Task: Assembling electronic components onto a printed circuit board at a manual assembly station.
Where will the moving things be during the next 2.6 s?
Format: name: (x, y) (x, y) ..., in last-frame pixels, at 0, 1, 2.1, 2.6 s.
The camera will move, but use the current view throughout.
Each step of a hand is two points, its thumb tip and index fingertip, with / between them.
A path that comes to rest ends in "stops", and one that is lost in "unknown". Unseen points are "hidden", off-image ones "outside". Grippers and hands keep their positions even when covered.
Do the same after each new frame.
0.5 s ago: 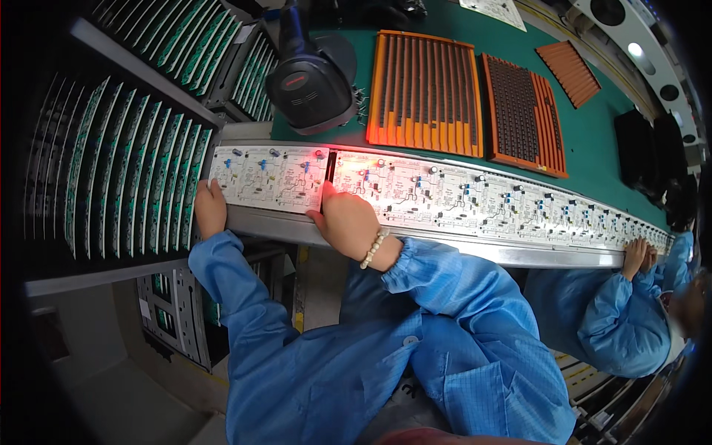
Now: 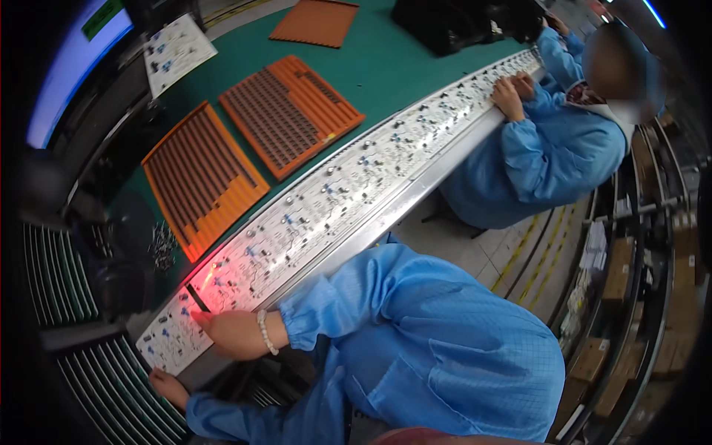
left hand: (153, 366)/(154, 368) (160, 370)/(156, 370) (223, 196)/(220, 182) (221, 206)/(218, 188)
right hand: (221, 349)/(208, 321) (296, 315)/(311, 307) (343, 180)/(342, 173) (313, 133)/(308, 129)

